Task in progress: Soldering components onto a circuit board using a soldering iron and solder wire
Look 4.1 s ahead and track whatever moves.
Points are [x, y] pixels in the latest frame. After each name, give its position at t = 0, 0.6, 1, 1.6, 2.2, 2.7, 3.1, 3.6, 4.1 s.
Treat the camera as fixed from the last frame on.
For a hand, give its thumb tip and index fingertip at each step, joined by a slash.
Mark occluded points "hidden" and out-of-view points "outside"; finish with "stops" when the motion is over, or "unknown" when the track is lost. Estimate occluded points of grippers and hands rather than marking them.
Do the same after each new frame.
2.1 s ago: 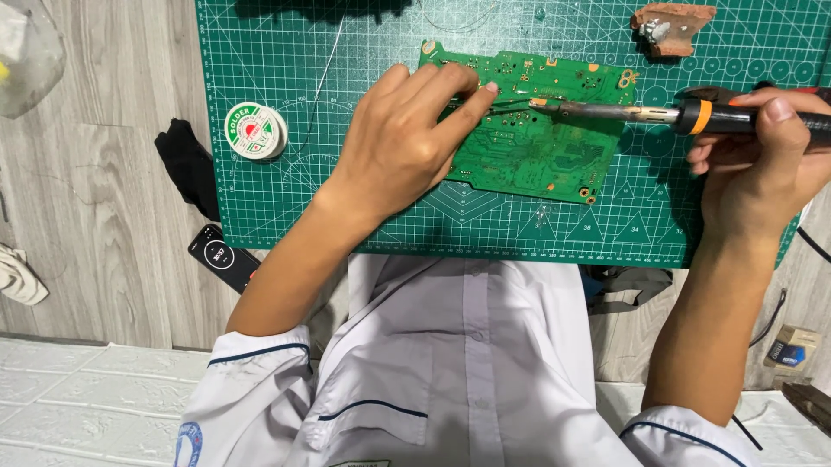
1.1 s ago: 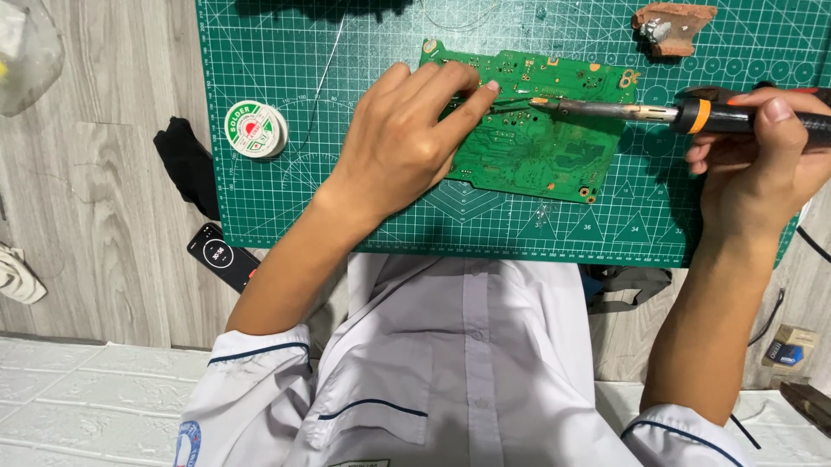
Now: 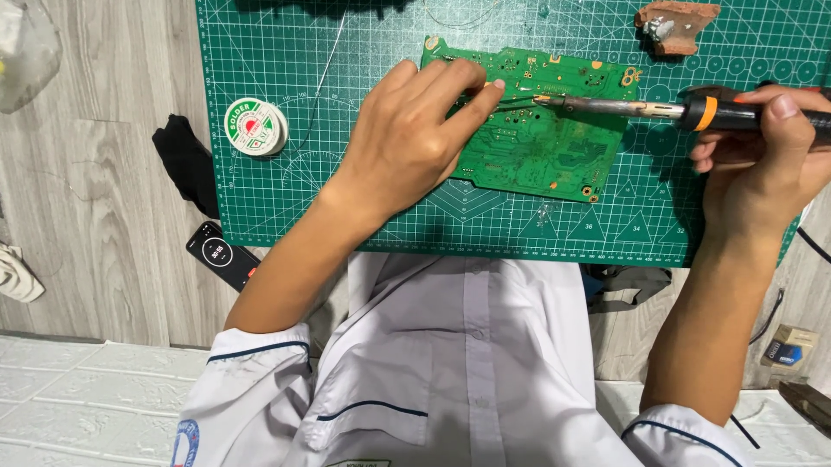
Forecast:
soldering iron with black and orange handle: [705, 114] [707, 115] [706, 116] [718, 114] [722, 112] [716, 112] [709, 113] stops
right hand: [787, 104]/[756, 102] [790, 105]/[760, 102] [790, 108]/[760, 104] [803, 107]/[771, 105] [809, 107]/[775, 102] [803, 103]/[766, 99] [793, 104]/[762, 100] [790, 102]/[758, 101] [783, 103]/[754, 100]

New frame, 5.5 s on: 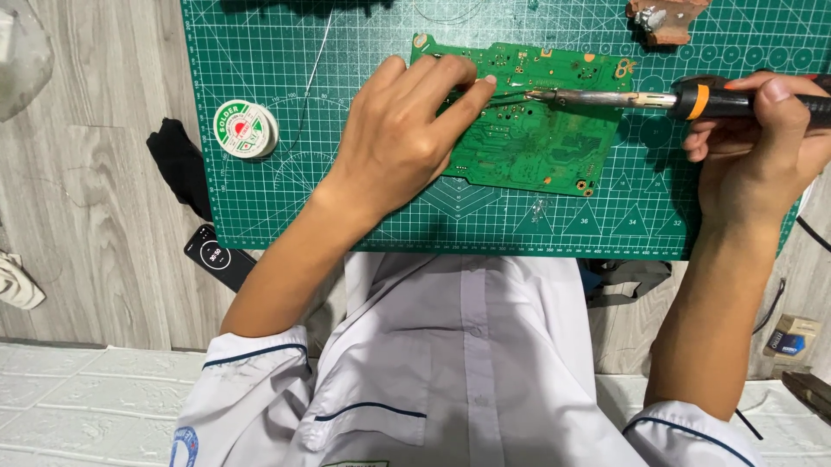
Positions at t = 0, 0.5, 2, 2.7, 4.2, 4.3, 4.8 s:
right hand: [778, 91]/[748, 87] [781, 92]/[749, 89] [780, 92]/[748, 88] [789, 91]/[756, 90] stops

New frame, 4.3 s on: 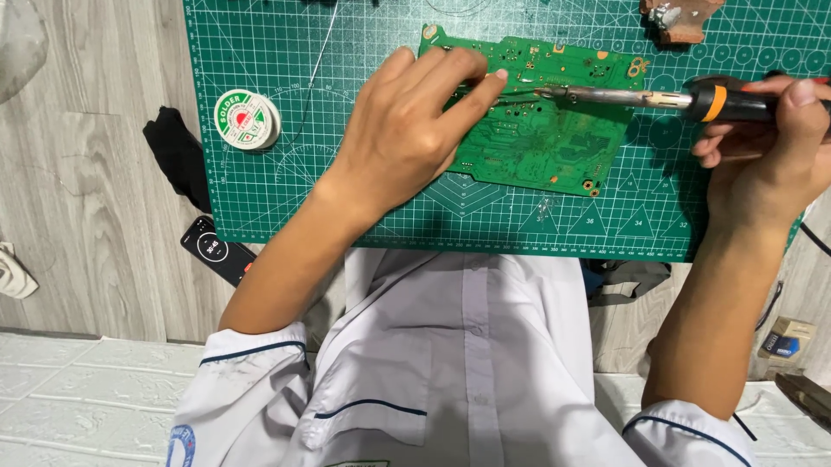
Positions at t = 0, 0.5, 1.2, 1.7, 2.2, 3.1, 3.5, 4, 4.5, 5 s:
metal tweezers: [501, 99] [516, 104] [519, 103] [514, 99] [505, 99] stops
left hand: [480, 92]/[497, 70] [488, 99]/[503, 80] [495, 98]/[498, 108] [484, 96]/[491, 99] [484, 98]/[493, 88] stops
right hand: [808, 94]/[761, 91] [808, 91]/[757, 92] [817, 91]/[762, 92] [824, 92]/[764, 94] [821, 91]/[768, 93] [813, 90]/[764, 93] [815, 91]/[763, 93] [812, 91]/[762, 92] [808, 91]/[761, 89] [821, 95]/[769, 93]

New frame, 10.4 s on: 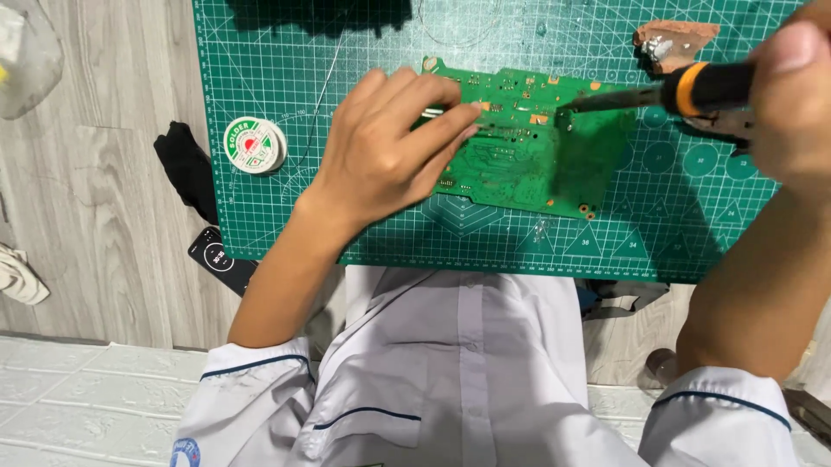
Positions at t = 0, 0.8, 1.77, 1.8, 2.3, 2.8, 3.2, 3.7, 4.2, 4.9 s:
soldering iron with black and orange handle: [695, 88] [761, 104] [742, 95] [739, 96] [705, 146] [704, 144] [696, 147] [701, 150] [698, 145] [698, 133]
metal tweezers: [448, 118] [481, 83] [467, 92] [467, 93] [482, 107] [482, 106] [478, 104] [484, 108] [483, 108] [457, 97]
left hand: [469, 117]/[481, 101] [464, 65]/[476, 30] [455, 80]/[467, 48] [455, 83]/[466, 51] [476, 81]/[482, 63] [477, 91]/[487, 72] [478, 95]/[486, 72] [478, 97]/[483, 77] [480, 99]/[485, 79] [310, 303]/[312, 313]
right hand: [753, 39]/[763, 44] [809, 78]/[809, 78] [821, 71]/[813, 81] [815, 71]/[805, 84] [775, 124]/[763, 135] [775, 126]/[746, 134] [755, 135]/[732, 137] [752, 145]/[726, 140] [761, 134]/[733, 135] [763, 110]/[763, 120]

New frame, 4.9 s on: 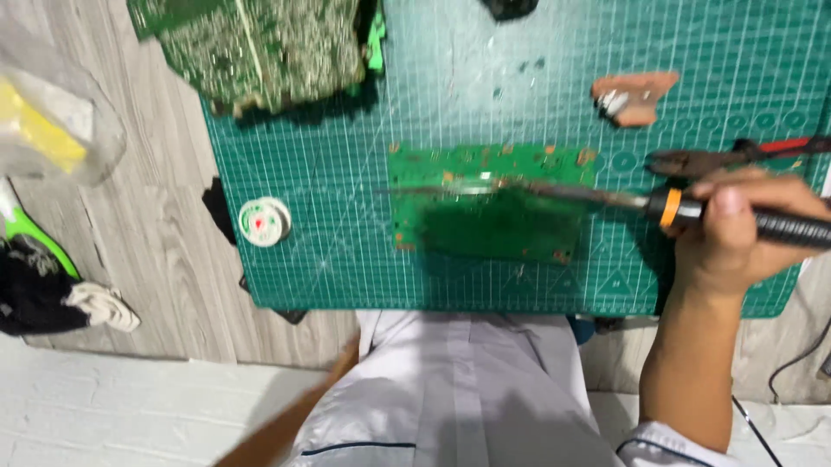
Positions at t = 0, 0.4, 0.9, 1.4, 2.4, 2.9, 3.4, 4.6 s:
soldering iron with black and orange handle: [671, 209] [668, 217] [652, 214] [692, 205] [717, 191] [701, 189] stops
metal tweezers: [439, 191] [439, 191] [439, 191] [439, 191] [470, 197] stops
left hand: [347, 329]/[349, 336] [359, 341]/[357, 345] [362, 374]/[360, 371] [348, 388]/[368, 363] [434, 205]/[451, 194] [449, 201]/[449, 204] [443, 206]/[451, 200] [453, 208]/[451, 206]
right hand: [730, 195]/[736, 200] [725, 207]/[724, 209] [702, 201]/[706, 204] [757, 195]/[739, 200] [783, 174]/[760, 178] [761, 172]/[739, 174] stops

